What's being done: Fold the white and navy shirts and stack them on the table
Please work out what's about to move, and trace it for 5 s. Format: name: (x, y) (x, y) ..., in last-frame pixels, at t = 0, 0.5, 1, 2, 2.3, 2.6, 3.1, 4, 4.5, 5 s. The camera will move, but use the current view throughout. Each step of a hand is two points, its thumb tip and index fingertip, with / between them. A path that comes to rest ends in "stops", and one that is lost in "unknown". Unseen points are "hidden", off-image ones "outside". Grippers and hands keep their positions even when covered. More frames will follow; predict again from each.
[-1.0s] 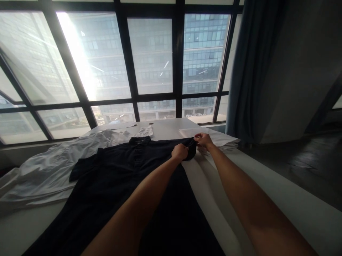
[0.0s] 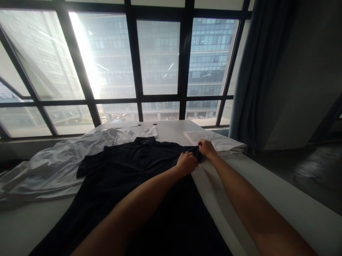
left hand: (198, 165)/(197, 165) (151, 145)/(153, 146) (97, 159)/(96, 158) (141, 152)/(143, 153) (142, 153)/(143, 153) (143, 149)/(143, 151) (142, 151)/(143, 151) (142, 152)/(144, 150) (142, 152)/(143, 151) (142, 150)/(144, 153)
right hand: (200, 145)/(198, 144) (190, 144)/(189, 142) (186, 152)/(187, 149) (147, 151)/(146, 152) (146, 152)/(146, 152) (144, 149)/(143, 149) (144, 150)/(143, 150) stops

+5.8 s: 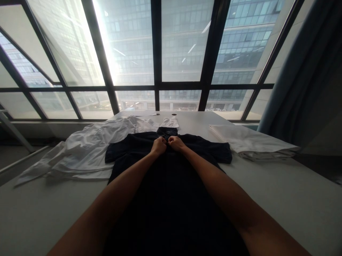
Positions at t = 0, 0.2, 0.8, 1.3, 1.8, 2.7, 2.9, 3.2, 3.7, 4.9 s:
navy polo shirt: (167, 187) (167, 186) (167, 190) (168, 192) stops
left hand: (165, 142)/(166, 142) (164, 143)/(167, 142) (163, 153)/(166, 152) (165, 155)/(165, 155) (163, 154)/(163, 155) (168, 152)/(166, 155) (169, 151)/(168, 155) (169, 152)/(167, 154) (170, 149)/(168, 155) (165, 151)/(167, 147)
right hand: (169, 143)/(167, 144) (168, 141)/(169, 142) (168, 156)/(169, 156) (168, 157)/(169, 156) (168, 154)/(170, 154) (169, 152)/(169, 149) (169, 150)/(169, 149) (166, 151)/(169, 152) (169, 154)/(168, 152) (169, 150)/(170, 154)

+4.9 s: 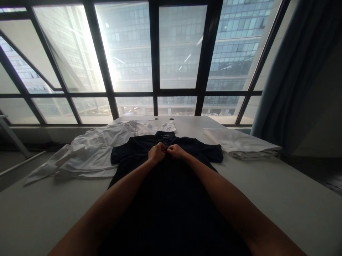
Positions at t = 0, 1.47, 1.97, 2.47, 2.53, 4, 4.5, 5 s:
navy polo shirt: (165, 190) (164, 181) (164, 182) (164, 190) (165, 191) (164, 198) (165, 187) (167, 191)
right hand: (167, 151)/(168, 154) (192, 144)/(192, 140) (190, 144)/(194, 140) (195, 154)/(198, 148) (195, 155)/(198, 149) (199, 156)/(202, 151) (197, 155)/(197, 151) (198, 155)/(198, 153)

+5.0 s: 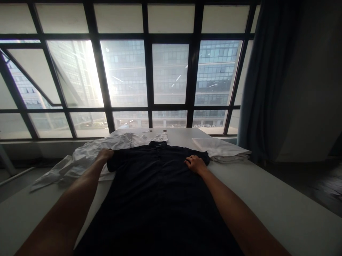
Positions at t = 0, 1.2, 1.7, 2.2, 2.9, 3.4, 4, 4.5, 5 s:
navy polo shirt: (159, 194) (162, 195) (159, 188) (159, 184) (160, 189) (159, 189) (157, 191) (157, 189) (157, 188)
left hand: (117, 149)/(114, 152) (150, 160)/(147, 154) (145, 149)/(143, 147) unknown
right hand: (185, 161)/(186, 159) (185, 161)/(185, 158) (161, 167)/(155, 159) (153, 168)/(152, 164) (200, 153)/(204, 153) (203, 153)/(205, 153) (160, 163)/(161, 157) (167, 158)/(168, 159) (161, 165)/(162, 159)

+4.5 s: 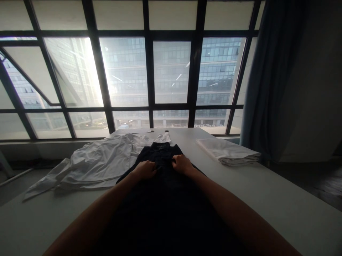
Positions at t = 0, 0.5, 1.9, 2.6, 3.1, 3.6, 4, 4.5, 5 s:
right hand: (173, 162)/(173, 162) (166, 169)/(167, 162) (175, 164)/(176, 163) (175, 166)/(176, 164) (175, 166)/(176, 164) (175, 166)/(176, 164) (175, 166)/(176, 164) (166, 166)/(169, 163) (170, 163)/(174, 158)

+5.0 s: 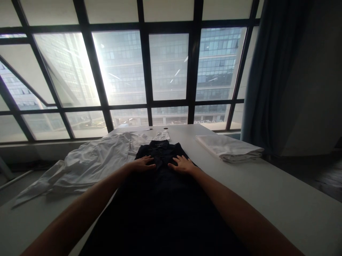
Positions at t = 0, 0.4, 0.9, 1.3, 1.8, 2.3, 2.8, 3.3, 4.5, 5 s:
navy polo shirt: (160, 195) (160, 191) (160, 198) (160, 195) (161, 187) (161, 189) (161, 187) (160, 198) (160, 193) (157, 211)
left hand: (155, 164)/(154, 157) (151, 156)/(148, 151) (145, 163)/(140, 158) (142, 162)/(137, 159) (139, 153)/(136, 155) (148, 153)/(144, 150) (150, 153)/(145, 148) (152, 171)/(153, 167) (141, 158)/(136, 155) (131, 180)/(124, 181)
right hand: (169, 162)/(173, 157) (173, 154)/(177, 149) (173, 159)/(175, 153) (172, 161)/(175, 156) (177, 153)/(179, 149) (175, 154)/(178, 149) (168, 162)/(169, 154) (170, 166)/(169, 166) (166, 159)/(168, 152) (150, 179)/(150, 166)

